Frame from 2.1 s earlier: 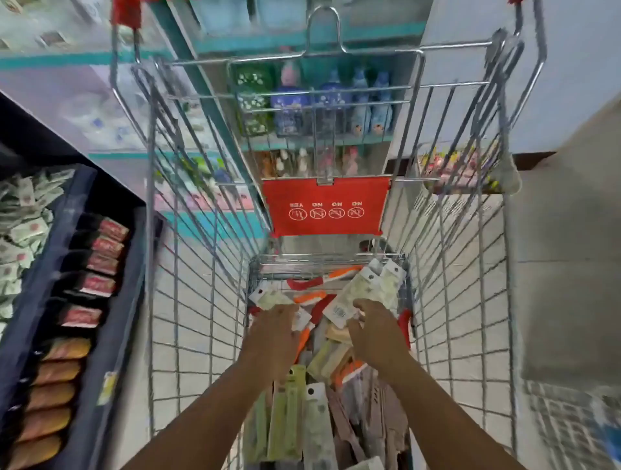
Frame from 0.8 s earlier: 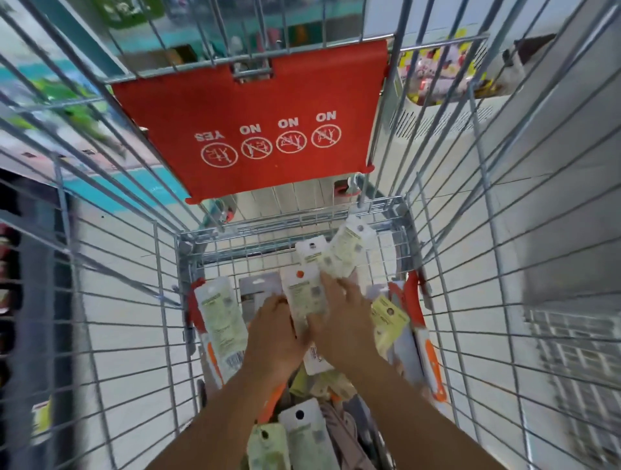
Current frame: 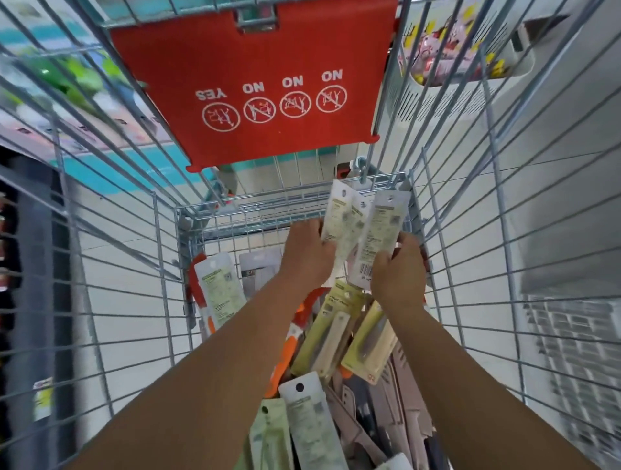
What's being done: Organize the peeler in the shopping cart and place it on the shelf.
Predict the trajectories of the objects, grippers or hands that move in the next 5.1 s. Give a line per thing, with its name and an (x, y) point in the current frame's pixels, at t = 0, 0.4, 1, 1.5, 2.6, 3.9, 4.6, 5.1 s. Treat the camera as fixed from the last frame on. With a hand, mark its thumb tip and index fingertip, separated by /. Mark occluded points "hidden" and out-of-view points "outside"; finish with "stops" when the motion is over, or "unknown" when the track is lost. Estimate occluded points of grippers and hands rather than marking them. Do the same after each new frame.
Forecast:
white-backed peeler pack: (379, 238) (387, 233) (386, 216) (351, 204) (346, 213) hidden hidden hidden
white-backed peeler pack: (343, 219) (352, 203) (370, 196) (343, 199) hidden hidden hidden hidden
yellow pack with beige peeler: (328, 331) (328, 331) (328, 331) (328, 331) (340, 299) (367, 203) (351, 226) (351, 226)
yellow pack with beige peeler: (373, 343) (373, 343) (373, 343) (373, 343) (386, 305) (383, 204) (363, 220) (363, 220)
left hand: (329, 234)/(328, 226) (337, 221)/(333, 207) (347, 228)/(355, 186) (325, 240)/(345, 202) (342, 331)/(318, 290) (359, 241)/(362, 210) (327, 309)/(352, 268) (329, 360)/(353, 314)
right hand: (387, 248)/(389, 235) (391, 252)/(396, 241) (368, 241)/(385, 222) (362, 261)/(363, 213) (352, 326)/(398, 285) (369, 246)/(362, 227) (349, 324)/(351, 278) (368, 363)/(360, 353)

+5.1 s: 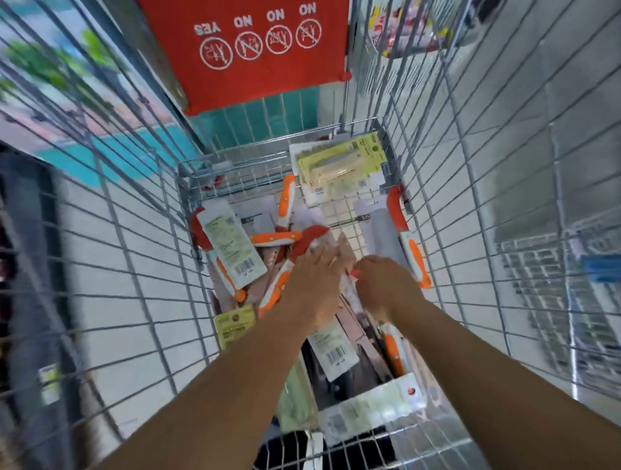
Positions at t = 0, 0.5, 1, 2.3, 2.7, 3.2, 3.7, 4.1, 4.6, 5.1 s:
white-backed yellow peeler pack: (231, 242) (227, 235) (223, 236) (323, 143) (334, 153) (343, 143) (345, 149) stops
white-backed yellow peeler pack: (332, 347) (332, 347) (296, 300) (344, 153) (353, 172) (356, 176) (353, 182) stops
yellow pack with green peeler: (296, 395) (296, 395) (296, 395) (296, 395) (296, 395) (296, 395) (296, 395) (296, 395) (301, 353) (315, 317)
yellow pack with green peeler: (236, 328) (236, 328) (236, 328) (236, 328) (236, 328) (236, 328) (236, 328) (236, 328) (220, 403) (246, 363)
left hand: (328, 282)/(345, 241) (274, 258)/(238, 243) (217, 267)/(216, 252) (284, 171)/(290, 142) (319, 170)/(310, 136) (319, 186)/(327, 142) (306, 236)/(290, 194) (284, 352)/(248, 312) (272, 359)/(245, 322) (271, 356)/(226, 315)
right hand: (363, 283)/(355, 278) (292, 274)/(286, 251) (305, 312)/(299, 274) (356, 158)/(376, 137) (338, 181)/(353, 135) (343, 188)/(348, 143) (324, 241)/(328, 200) (304, 348)/(306, 307) (291, 363)/(305, 358) (314, 324)/(322, 299)

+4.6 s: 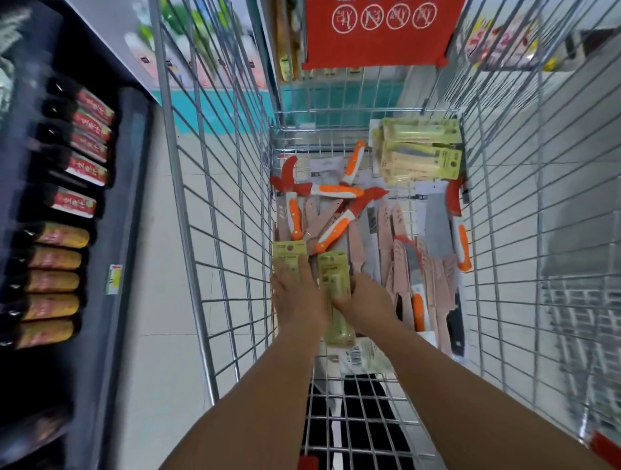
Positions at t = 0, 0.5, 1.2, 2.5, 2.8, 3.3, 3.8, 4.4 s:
yellow pack with green peeler: (336, 296) (356, 269) (427, 156) (422, 150) stops
yellow pack with green peeler: (289, 271) (313, 254) (398, 127) (422, 134) (422, 134) (422, 134) (422, 134) hidden
white-backed peeler pack: (364, 360) (364, 360) (364, 360) (364, 360) (364, 360) (390, 353) (397, 290) (398, 162)
left hand: (313, 287)/(298, 251) (315, 282)/(289, 236) (389, 150)/(387, 94) (391, 229)/(395, 192) (371, 297)/(379, 258) (374, 339)/(377, 334) (376, 272)/(375, 277) (371, 197)/(378, 171)
right hand: (330, 293)/(342, 294) (358, 266)/(368, 251) (431, 159)/(439, 158) (408, 224)/(421, 191) (409, 298)/(411, 245) (407, 333)/(411, 339) (392, 281)/(386, 277) (409, 172)/(412, 148)

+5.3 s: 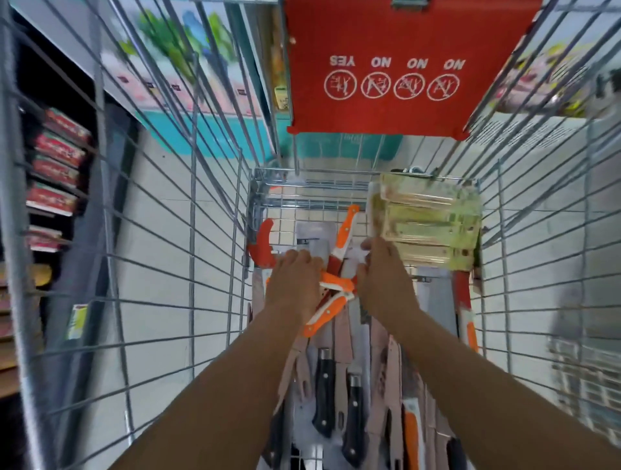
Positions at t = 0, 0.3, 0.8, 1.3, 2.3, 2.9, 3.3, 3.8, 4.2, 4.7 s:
orange-handled curved knife: (264, 257) (264, 257) (264, 271) (286, 263) (303, 210) (314, 205) stops
orange-handled curved knife: (325, 279) (325, 279) (294, 286) (313, 268) (336, 213) (318, 213) stops
orange-handled curved knife: (342, 244) (342, 244) (342, 244) (342, 244) (342, 244) (342, 244) (342, 244) (343, 249) (347, 246) (373, 276)
orange-handled curved knife: (335, 302) (335, 302) (335, 302) (335, 302) (335, 302) (335, 302) (345, 305) (355, 327) (369, 323) (396, 302)
left hand: (318, 277)/(321, 259) (323, 288)/(322, 272) (290, 314)/(266, 276) (301, 291)/(283, 290) (278, 254)/(281, 220) (299, 236)/(299, 196) (338, 286)/(347, 262) (332, 278)/(332, 259) (335, 276)/(330, 268) (347, 289)/(378, 256)
right hand: (366, 266)/(359, 249) (361, 282)/(354, 273) (316, 310)/(320, 286) (340, 294)/(342, 285) (349, 262)/(330, 232) (356, 273)/(336, 236) (345, 308)/(343, 300) (342, 316)/(367, 307) (362, 322)/(374, 306) (391, 302)/(392, 296)

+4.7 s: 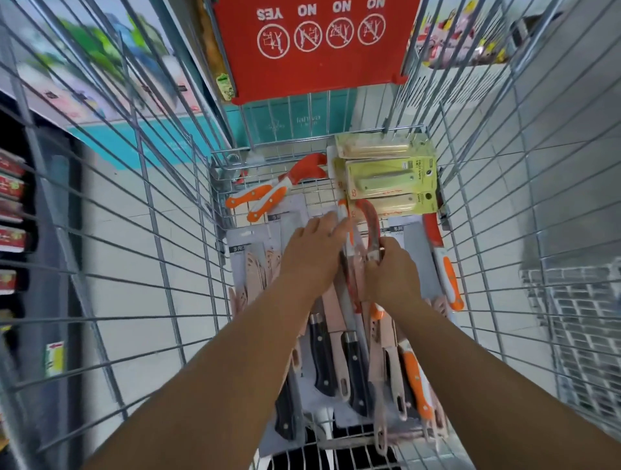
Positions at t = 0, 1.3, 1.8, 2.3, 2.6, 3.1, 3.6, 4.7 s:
orange-handled curved knife: (347, 233) (305, 206) (273, 175) (270, 172) (268, 168) stops
orange-handled curved knife: (374, 252) (313, 201) (287, 183) (284, 187) stops
orange-handled curved knife: (408, 359) (408, 359) (408, 359) (408, 359) (408, 359) (408, 359) (408, 359) (394, 275)
left hand: (325, 250)/(348, 212) (293, 234)/(284, 216) (249, 194)/(255, 164) (247, 198)/(257, 151) (266, 211)/(267, 164) (363, 327)/(362, 285) (389, 359)/(399, 322) (379, 298)/(372, 281)
right hand: (370, 254)/(369, 249) (302, 213)/(297, 214) (297, 209)/(281, 170) (286, 212)/(280, 174) (292, 222)/(295, 183) (394, 331)/(399, 286) (416, 356)/(424, 302) (413, 287)/(443, 262)

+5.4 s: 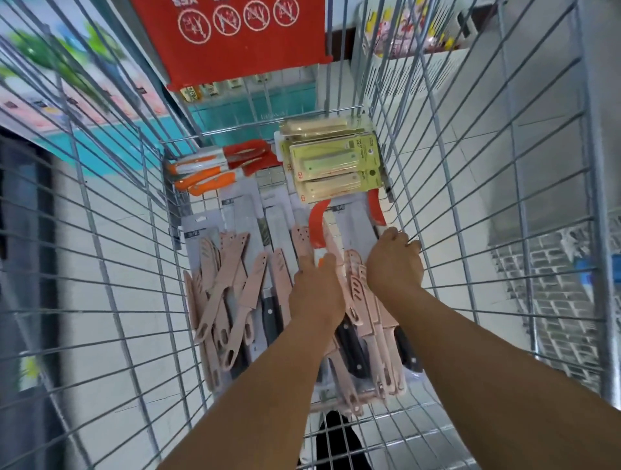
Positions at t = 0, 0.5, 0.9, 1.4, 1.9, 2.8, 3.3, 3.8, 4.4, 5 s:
orange-handled curved knife: (321, 247) (325, 265) (302, 243) (243, 194) (219, 157) (223, 164) stops
orange-handled curved knife: (380, 228) (382, 250) (319, 255) (259, 187) (234, 165) (231, 171) stops
bunch of pink knives: (369, 310) (369, 310) (369, 310) (369, 310) (369, 310) (369, 310) (369, 310) (369, 310) (351, 289) (325, 289)
pink sheathed knife: (282, 281) (282, 281) (282, 281) (282, 281) (282, 281) (282, 281) (282, 281) (282, 281) (290, 292) (283, 298)
left hand: (332, 280)/(332, 258) (324, 298)/(329, 300) (299, 272)/(303, 277) (221, 222)/(219, 202) (206, 169)/(208, 147) (246, 230)/(232, 192) (311, 323)/(327, 278) (320, 340)/(322, 293) (310, 346)/(301, 326) (282, 333)/(281, 339)
right hand: (378, 259)/(399, 227) (380, 262)/(386, 263) (291, 274)/(294, 281) (241, 206)/(251, 181) (245, 190)/(232, 146) (259, 234)/(269, 200) (345, 309)/(361, 270) (367, 325)/(384, 282) (370, 315)/(373, 311) (308, 324)/(314, 326)

